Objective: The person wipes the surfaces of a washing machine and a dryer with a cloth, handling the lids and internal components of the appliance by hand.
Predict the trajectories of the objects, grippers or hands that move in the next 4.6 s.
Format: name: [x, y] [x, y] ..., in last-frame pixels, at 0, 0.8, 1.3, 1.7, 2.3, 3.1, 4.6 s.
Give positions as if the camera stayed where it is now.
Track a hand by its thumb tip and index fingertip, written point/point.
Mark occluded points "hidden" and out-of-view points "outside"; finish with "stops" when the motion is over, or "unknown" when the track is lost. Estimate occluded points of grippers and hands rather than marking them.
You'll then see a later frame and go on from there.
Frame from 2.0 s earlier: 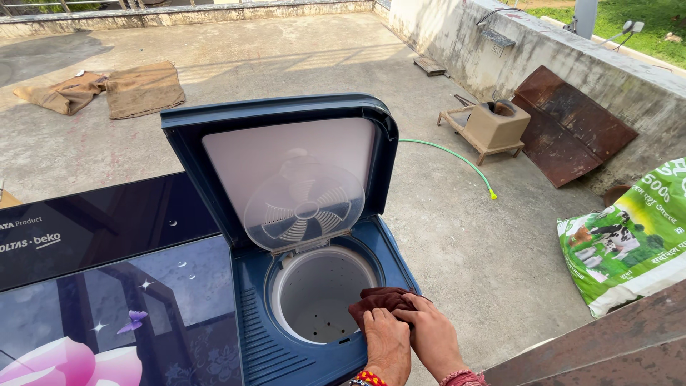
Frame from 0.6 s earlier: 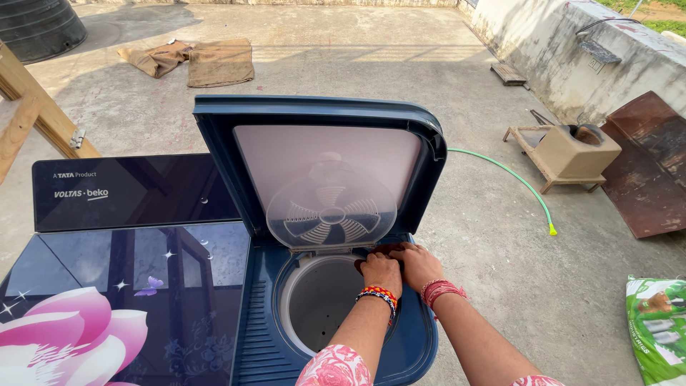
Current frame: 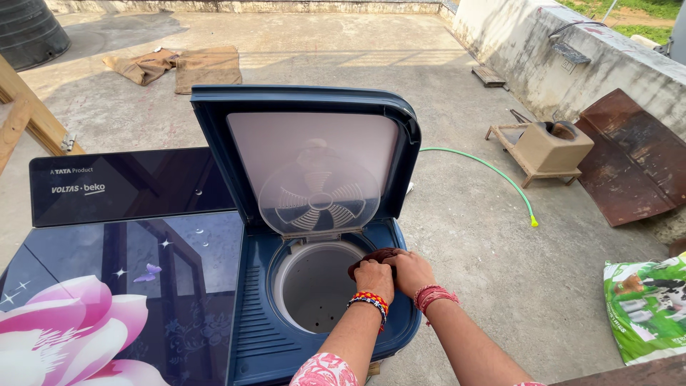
dark brown cloth: [377, 261] [363, 313] [322, 331] [280, 327] [267, 323] [299, 330] [335, 331]
left hand: [384, 280]/[381, 273] [354, 335]/[355, 324] [309, 358]/[313, 338] [270, 369]/[275, 350] [261, 363]/[264, 345] [303, 376]/[300, 355] [326, 365]/[327, 349]
right hand: [394, 271]/[381, 264] [370, 340]/[362, 319] [329, 365]/[324, 340] [288, 371]/[290, 355] [284, 367]/[272, 341] [327, 358]/[309, 340] [360, 356]/[339, 331]

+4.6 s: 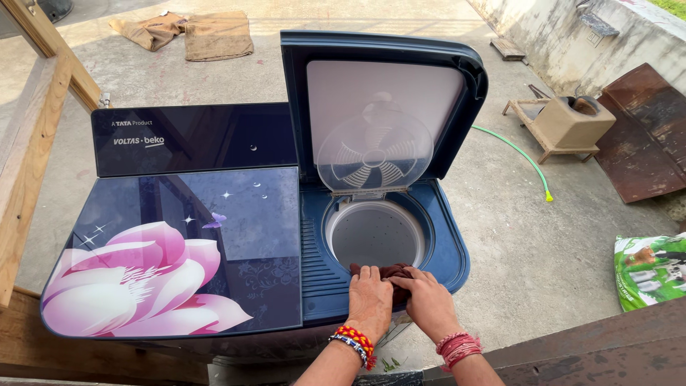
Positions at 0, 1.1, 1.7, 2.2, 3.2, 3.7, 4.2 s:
dark brown cloth: [388, 276] [333, 289] [251, 286] [242, 243] [249, 178] [247, 185] [248, 205]
left hand: [380, 304]/[380, 291] [325, 318]/[330, 300] [221, 300]/[233, 278] [225, 273]/[226, 240] [242, 192]/[237, 174] [241, 212]/[233, 190] [242, 247]/[240, 214]
right hand: [413, 296]/[392, 275] [357, 321]/[340, 295] [259, 308]/[243, 276] [245, 274]/[238, 242] [248, 196]/[250, 172] [250, 213]/[248, 188] [250, 245]/[254, 215]

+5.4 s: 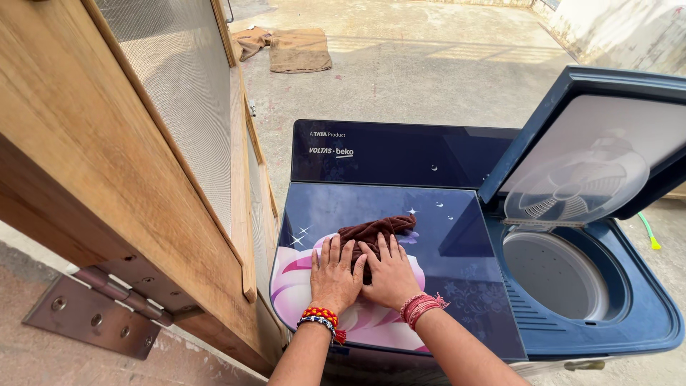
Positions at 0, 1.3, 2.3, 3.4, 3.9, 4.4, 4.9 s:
dark brown cloth: [370, 235] [319, 202] [372, 274] [389, 201] [360, 183] [305, 161] [367, 148]
left hand: [364, 259]/[349, 238] [307, 222]/[296, 208] [379, 314]/[364, 291] [392, 219]/[382, 202] [346, 207]/[340, 184] [343, 210]/[315, 184] [337, 215]/[310, 193]
right hand: [358, 280]/[363, 240] [306, 242]/[307, 208] [383, 338]/[379, 295] [389, 237]/[392, 202] [353, 205]/[362, 169] [307, 181]/[292, 153] [363, 169]/[367, 135]

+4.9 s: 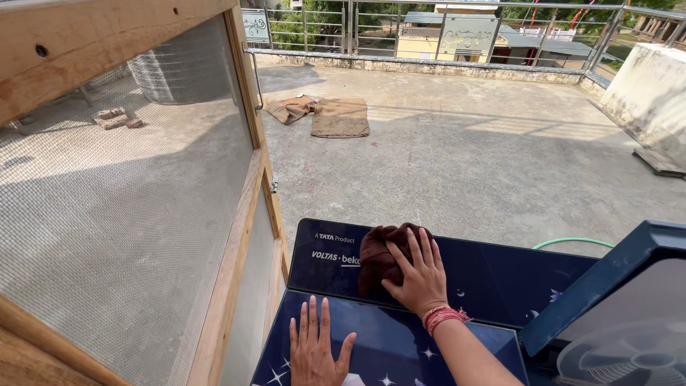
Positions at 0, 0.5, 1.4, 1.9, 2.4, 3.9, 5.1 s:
dark brown cloth: [388, 255] [491, 282] [482, 247] [498, 299] [439, 272] [478, 336] outside
left hand: [350, 334]/[321, 302] [353, 338]/[328, 303] [352, 336]/[328, 304] [357, 339]/[334, 306] [360, 340]/[333, 310] [342, 341]/[325, 320] [321, 374]/[298, 346]
right hand: [383, 279]/[388, 241] [466, 287]/[512, 288] [469, 248]/[515, 235] [467, 295]/[519, 311] [394, 284]/[431, 260] [451, 374]/[478, 346] outside

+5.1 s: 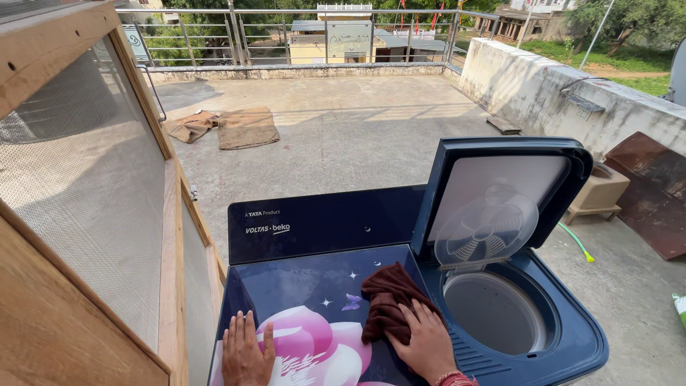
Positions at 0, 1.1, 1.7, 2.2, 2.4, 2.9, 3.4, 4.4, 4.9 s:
dark brown cloth: [394, 299] [401, 320] [328, 378] [432, 352] [418, 358] outside [396, 323] [392, 337] [323, 385]
right hand: [389, 333]/[401, 299] [394, 351]/[411, 319] outside/[317, 385] outside/[446, 353] outside/[421, 360] outside [386, 356]/[401, 316] [389, 376]/[396, 334] outside

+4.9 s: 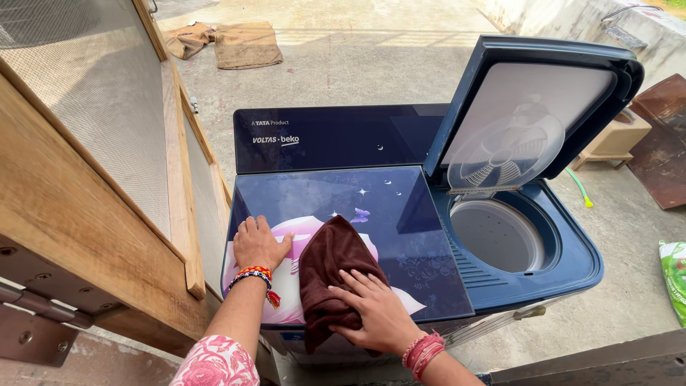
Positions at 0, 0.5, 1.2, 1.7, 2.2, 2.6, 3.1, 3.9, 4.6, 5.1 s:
dark brown cloth: [337, 273] [386, 217] [374, 189] [328, 235] [393, 207] [358, 235] [407, 244] [416, 239] [453, 213] [665, 61]
left hand: [292, 235]/[260, 222] [302, 239]/[287, 196] [295, 243]/[288, 187] [293, 241]/[289, 186] [296, 239]/[291, 184] [292, 239]/[286, 184] [293, 236]/[282, 184] [524, 31]/[493, 5] [547, 45]/[512, 57] [534, 58]/[515, 57]
right hand: [333, 328]/[330, 285] [385, 241]/[393, 214] [368, 204]/[372, 181] [327, 277]/[319, 248] [385, 230]/[395, 203] [354, 270]/[348, 249] [409, 280]/[416, 251] [415, 273]/[421, 248] [461, 218]/[463, 211] [669, 41]/[659, 43]

